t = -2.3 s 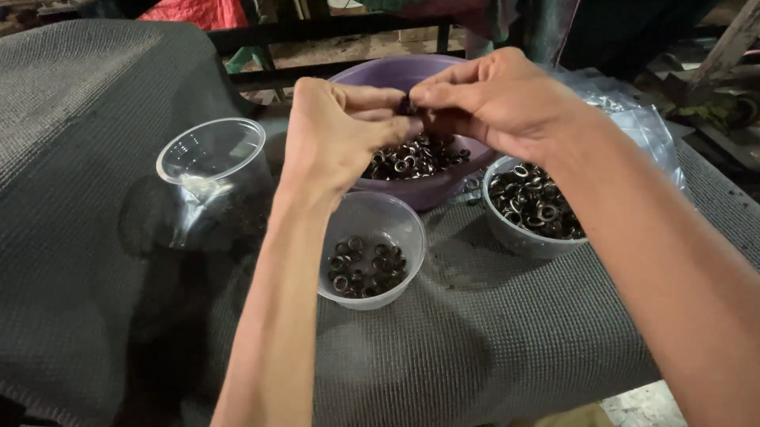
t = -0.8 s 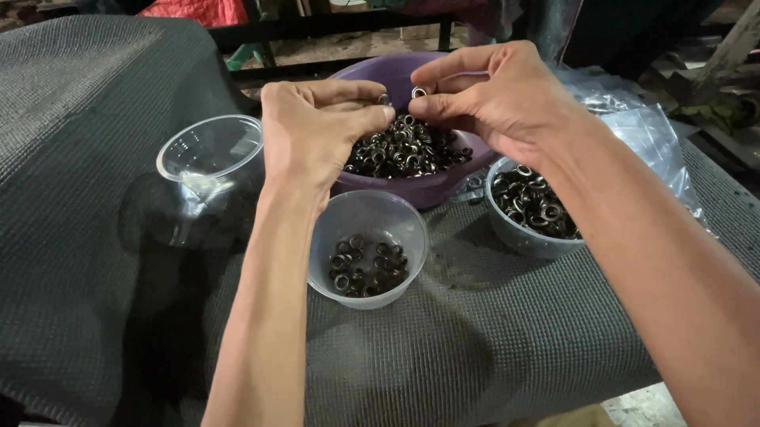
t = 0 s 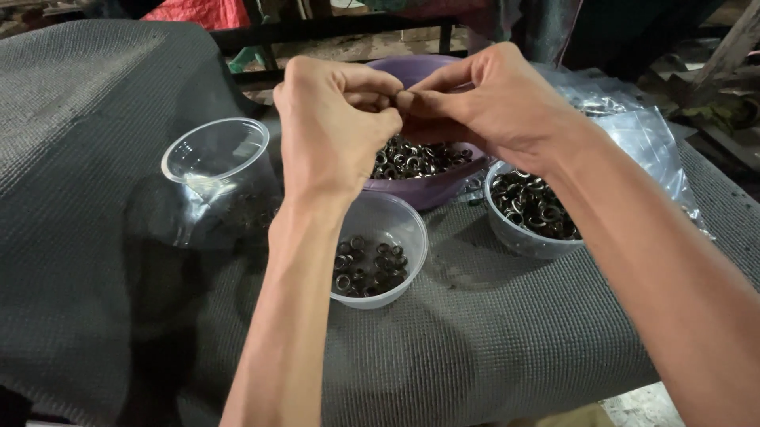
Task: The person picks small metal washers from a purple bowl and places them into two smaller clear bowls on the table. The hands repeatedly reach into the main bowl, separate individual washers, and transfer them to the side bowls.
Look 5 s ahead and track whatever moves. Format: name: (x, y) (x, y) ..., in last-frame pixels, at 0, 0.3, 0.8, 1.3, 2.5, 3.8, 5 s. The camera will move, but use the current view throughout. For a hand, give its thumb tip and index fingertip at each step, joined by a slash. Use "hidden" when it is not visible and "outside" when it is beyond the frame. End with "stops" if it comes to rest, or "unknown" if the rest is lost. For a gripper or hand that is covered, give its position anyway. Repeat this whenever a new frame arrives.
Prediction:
left hand: (399, 106)/(408, 87) (390, 125)/(415, 102) (402, 161)/(385, 123) (406, 132)/(399, 115) (393, 148)/(400, 124) (392, 104)/(401, 117) (399, 100)/(393, 109)
right hand: (398, 106)/(392, 106) (400, 121)/(393, 118) (412, 121)/(415, 102) (410, 110)/(396, 108) (403, 124)/(405, 134) (395, 124)/(391, 108) (393, 123)/(391, 105)

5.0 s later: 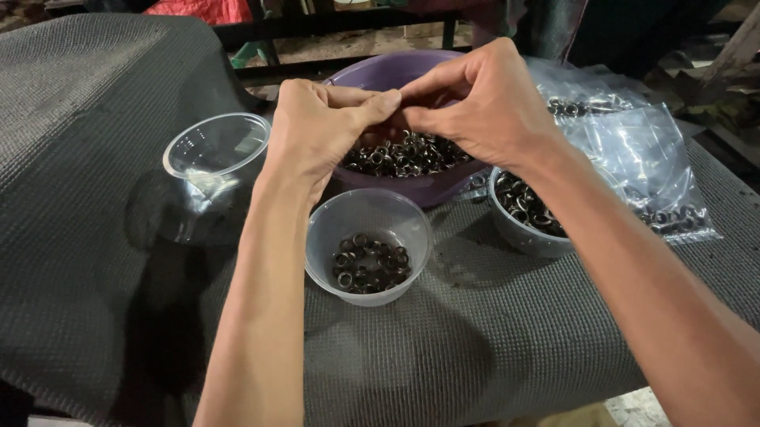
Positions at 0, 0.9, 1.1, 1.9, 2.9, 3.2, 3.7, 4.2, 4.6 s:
small clump of dark metal washers: (399, 104) (407, 93) (409, 90) (405, 89) (380, 90) (377, 87) (379, 92) (387, 93) (401, 86)
left hand: (403, 96)/(397, 105) (396, 95)/(397, 94) (404, 99)/(400, 88) (241, 128)/(223, 122) (378, 91)/(386, 102) (374, 90)/(386, 104) (377, 90)/(395, 103) (381, 97)/(387, 100) (323, 69)/(318, 70)
right hand: (397, 119)/(394, 101) (407, 104)/(409, 85) (408, 105)/(408, 84) (398, 106)/(401, 92) (377, 103)/(374, 89) (377, 98)/(376, 84) (375, 107)/(369, 87) (390, 87)/(385, 82) (400, 85)/(395, 96)

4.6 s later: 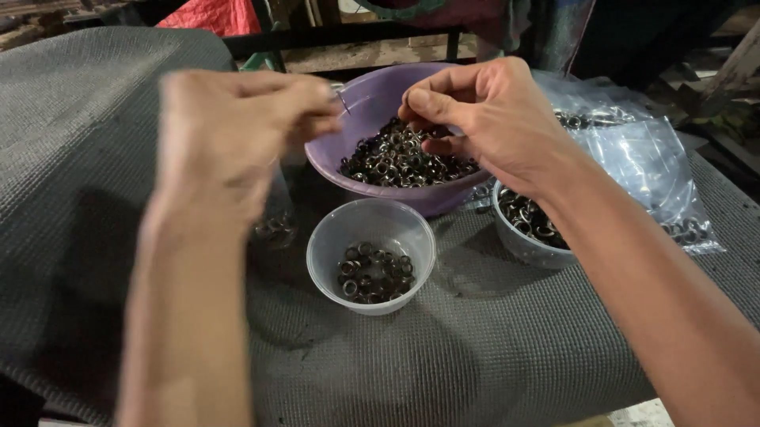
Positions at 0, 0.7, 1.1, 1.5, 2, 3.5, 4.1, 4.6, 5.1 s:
left hand: (333, 86)/(328, 87) (283, 132)/(273, 120) (364, 106)/(373, 96) (372, 155)/(387, 143) (418, 129)/(410, 108) (410, 117)/(404, 103) (377, 162)/(376, 139) (389, 133)/(387, 124) (390, 119)/(385, 113)
right hand: (406, 101)/(402, 111) (394, 178)/(388, 172) (400, 174)/(400, 167) (410, 164)/(406, 168) (416, 123)/(410, 117) (429, 117)/(426, 92) (406, 166)/(407, 159) (421, 129)/(413, 128) (422, 114)/(422, 113)

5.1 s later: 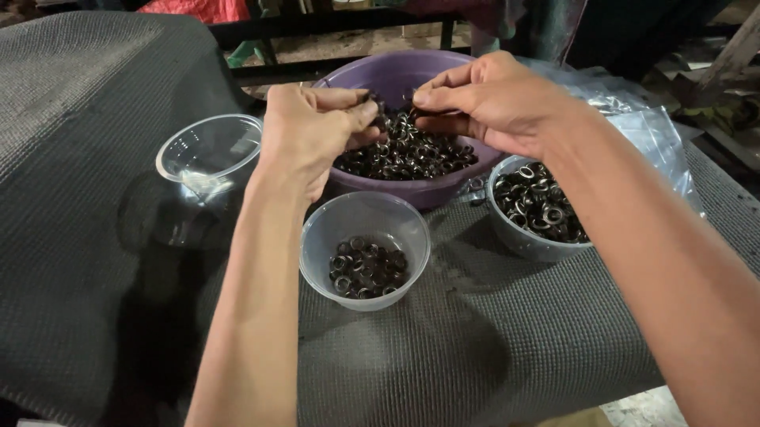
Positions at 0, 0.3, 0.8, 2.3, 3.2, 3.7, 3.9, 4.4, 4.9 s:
bunch of dark metal washers: (375, 104) (375, 101) (376, 99) (397, 100) (404, 105) (426, 95) (425, 94) (421, 88) (430, 89)
left hand: (380, 109)/(375, 102) (375, 103)/(375, 98) (376, 106)/(373, 93) (392, 104)/(396, 104) (399, 111)/(398, 105) (395, 117)/(395, 99) (394, 120)/(394, 98) (421, 78)/(415, 115) (292, 87)/(260, 90)
right hand: (413, 103)/(413, 102) (400, 118)/(386, 111) (403, 99)/(412, 102) (395, 120)/(390, 98) (406, 123)/(397, 105) (415, 117)/(415, 88) (419, 115)/(418, 82) (398, 101)/(411, 68) (410, 106)/(422, 90)

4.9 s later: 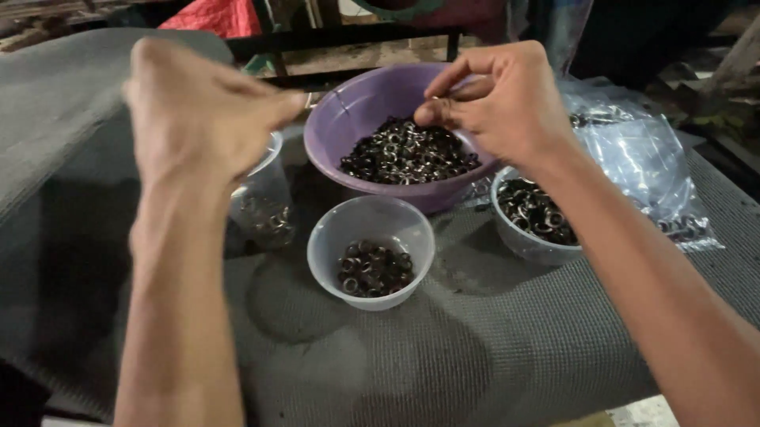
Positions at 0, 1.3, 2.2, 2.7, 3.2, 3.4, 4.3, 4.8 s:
bunch of dark metal washers: (435, 101) (403, 119) (396, 120) (397, 122) (406, 121) (404, 120) (392, 113) (395, 111)
left hand: (306, 101)/(277, 103) (377, 113)/(357, 88) (397, 124)/(393, 114) (398, 131)/(395, 118) (405, 108)/(390, 115) (415, 103)/(398, 118) (385, 126)/(386, 104) (397, 114)/(397, 102)
right hand: (416, 116)/(427, 102) (406, 124)/(407, 116) (404, 136)/(421, 125) (414, 125)/(416, 103) (407, 133)/(412, 114) (402, 144)/(396, 117) (401, 114)/(402, 112) (397, 109)/(395, 112)

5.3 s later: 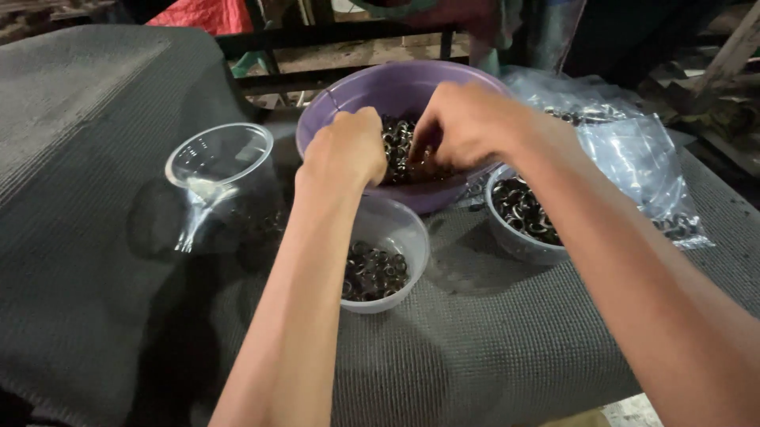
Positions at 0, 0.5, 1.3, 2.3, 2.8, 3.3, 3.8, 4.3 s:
small cluster of black metal washers: hidden (402, 149) (391, 111) (399, 111) (396, 126) (386, 143) (386, 138) (383, 156)
left hand: (360, 175)/(366, 140) (372, 146)/(390, 136) (385, 108)/(385, 106) (397, 117)/(383, 102) (391, 206)/(380, 197) (386, 155)/(386, 139) (392, 158)/(388, 142) (388, 150)/(395, 186)
right hand: (430, 172)/(406, 167) (414, 156)/(401, 153) (391, 123)/(396, 107) (401, 118)/(401, 107) (397, 133)/(393, 125) (400, 152)/(388, 134) (392, 149)/(389, 132) (372, 179)/(372, 154)

